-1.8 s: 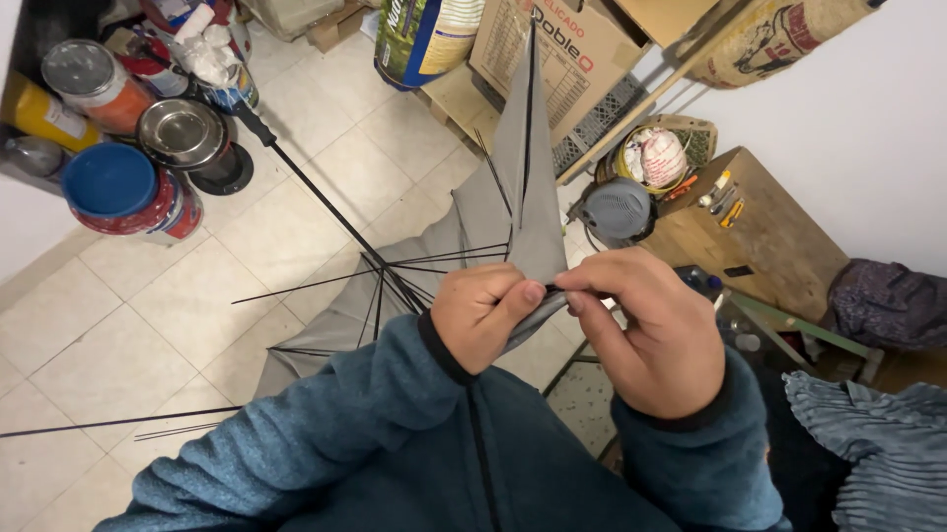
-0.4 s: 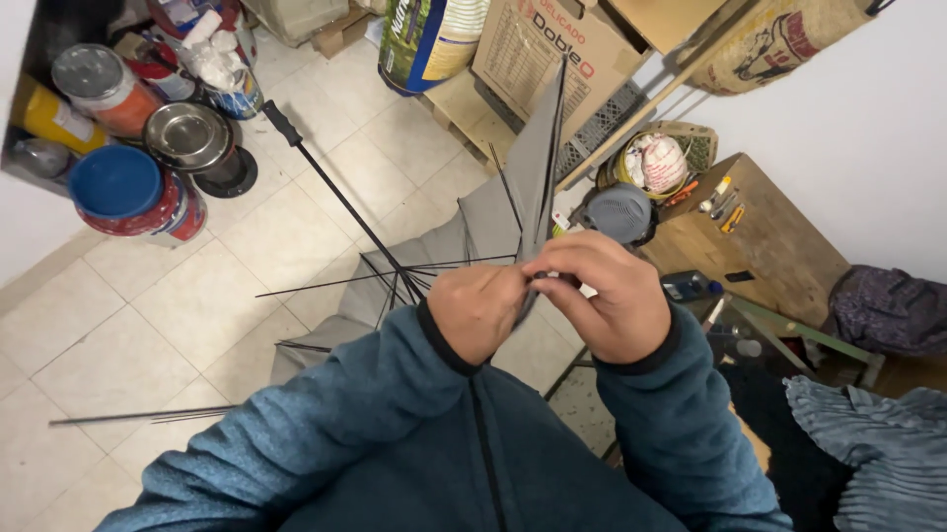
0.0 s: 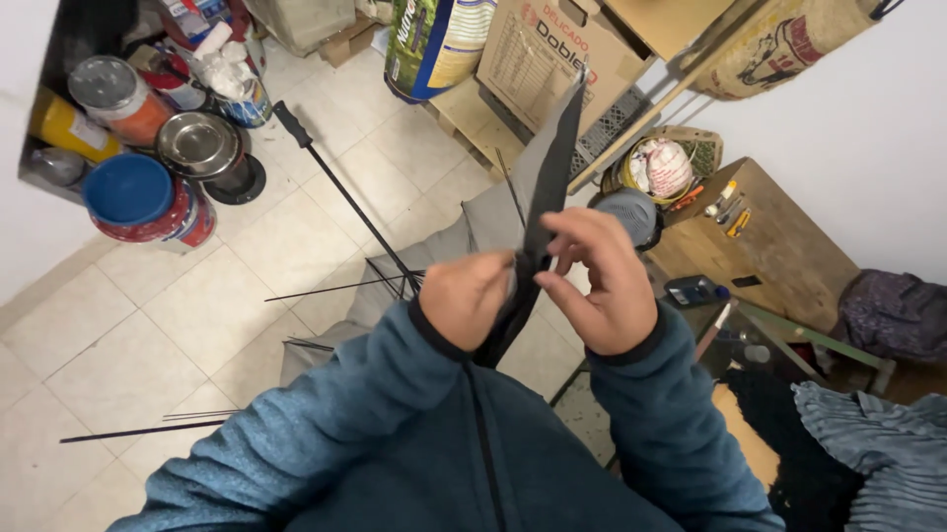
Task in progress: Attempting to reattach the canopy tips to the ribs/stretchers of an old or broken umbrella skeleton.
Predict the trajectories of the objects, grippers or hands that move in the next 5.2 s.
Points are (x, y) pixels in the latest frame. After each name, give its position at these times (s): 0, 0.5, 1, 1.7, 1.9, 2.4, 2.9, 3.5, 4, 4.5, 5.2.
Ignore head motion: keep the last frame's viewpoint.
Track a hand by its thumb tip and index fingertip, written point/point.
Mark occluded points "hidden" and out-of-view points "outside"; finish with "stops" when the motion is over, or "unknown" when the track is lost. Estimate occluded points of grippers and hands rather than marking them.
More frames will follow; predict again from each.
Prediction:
broken black and grey umbrella: (466, 244) (468, 310) (505, 281) (451, 251) (450, 246) (477, 258) (504, 283) (447, 265) (429, 281) (410, 278) (402, 297)
left hand: (506, 273)/(513, 259) (520, 170)/(524, 153) (386, 344)/(355, 290) (221, 252)/(214, 241) (202, 202)/(206, 183) (249, 164)/(246, 158) (371, 280)/(379, 263) (494, 320)/(493, 310) (484, 331)/(484, 323) (472, 331)/(469, 302) (497, 352)/(503, 326)
right hand: (538, 279)/(539, 238) (520, 225)/(518, 199) (604, 158)/(589, 143) (632, 148)/(615, 170) (648, 160)/(623, 179) (664, 182)/(635, 200) (678, 166)/(671, 177) (520, 298)/(523, 270) (492, 322)/(488, 302) (521, 322)/(527, 312) (557, 311)/(547, 303)

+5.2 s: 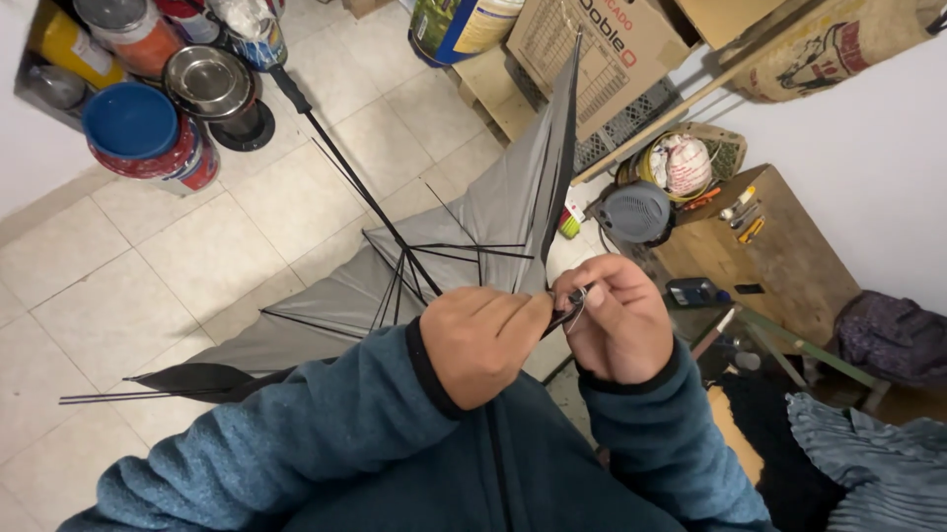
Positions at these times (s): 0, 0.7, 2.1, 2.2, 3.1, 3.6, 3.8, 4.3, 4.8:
broken black and grey umbrella: (436, 259) (437, 258) (457, 247) (461, 246) (480, 252) (462, 250) (459, 247) (463, 243) (489, 238)
left hand: (535, 326)/(545, 300) (537, 318)/(543, 293) (527, 305)/(534, 300) (531, 304)/(541, 303) (615, 319)/(605, 321) (608, 309)/(599, 314) (612, 312)/(600, 317) (613, 309)/(602, 314) (601, 304)/(594, 313)
right hand: (595, 291)/(585, 282) (578, 303)/(578, 291) (636, 292)/(621, 283) (639, 291)/(623, 283) (705, 313)/(699, 301) (686, 303)/(686, 296) (715, 297)/(700, 289) (699, 292)/(689, 286) (663, 292)/(663, 283)

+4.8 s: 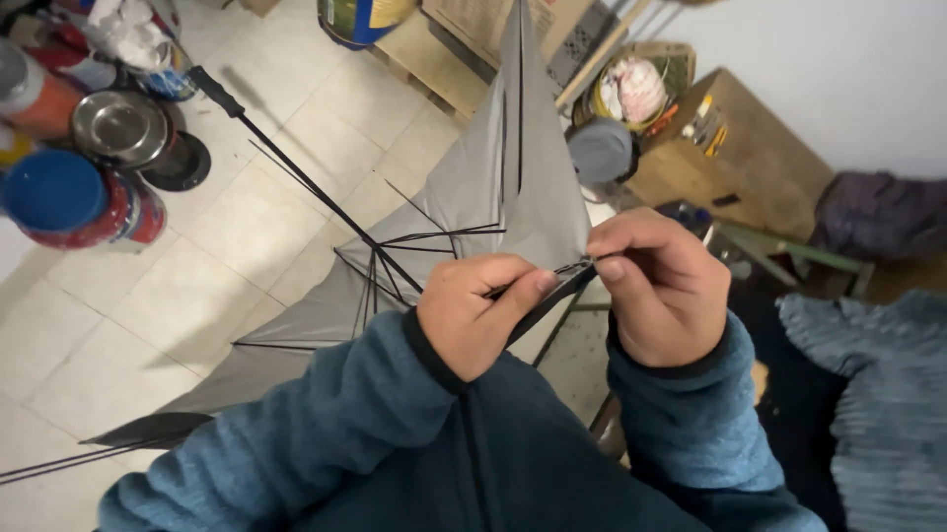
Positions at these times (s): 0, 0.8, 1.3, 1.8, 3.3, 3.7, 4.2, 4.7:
broken black and grey umbrella: (414, 244) (491, 236) (529, 239) (447, 328) (457, 425) (448, 418) (448, 414) (450, 397)
left hand: (547, 283)/(544, 291) (587, 309)/(579, 315) (531, 308)/(540, 333) (439, 410)/(422, 430) outside outside outside outside/(484, 522)
right hand: (605, 257)/(603, 247) (630, 311)/(619, 296) (623, 369)/(615, 352) (482, 465)/(490, 458) outside outside outside outside

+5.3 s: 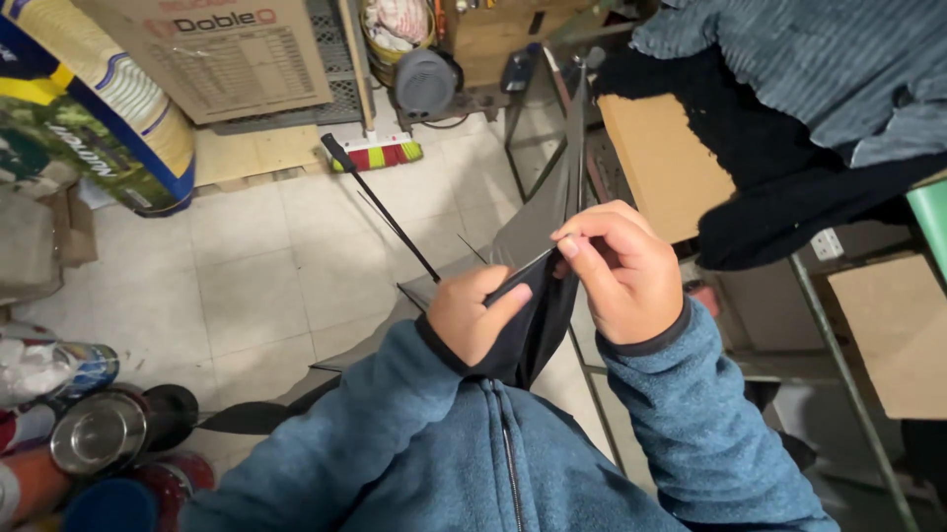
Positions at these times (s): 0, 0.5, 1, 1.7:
broken black and grey umbrella: (511, 254) (500, 237) (459, 317) (425, 317)
left hand: (530, 299)/(526, 273) (540, 281)/(524, 270) (333, 367)/(316, 360) (295, 340)/(284, 320)
right hand: (571, 238)/(564, 237) (540, 261)/(545, 247) (652, 197)/(639, 207) (673, 142)/(644, 162)

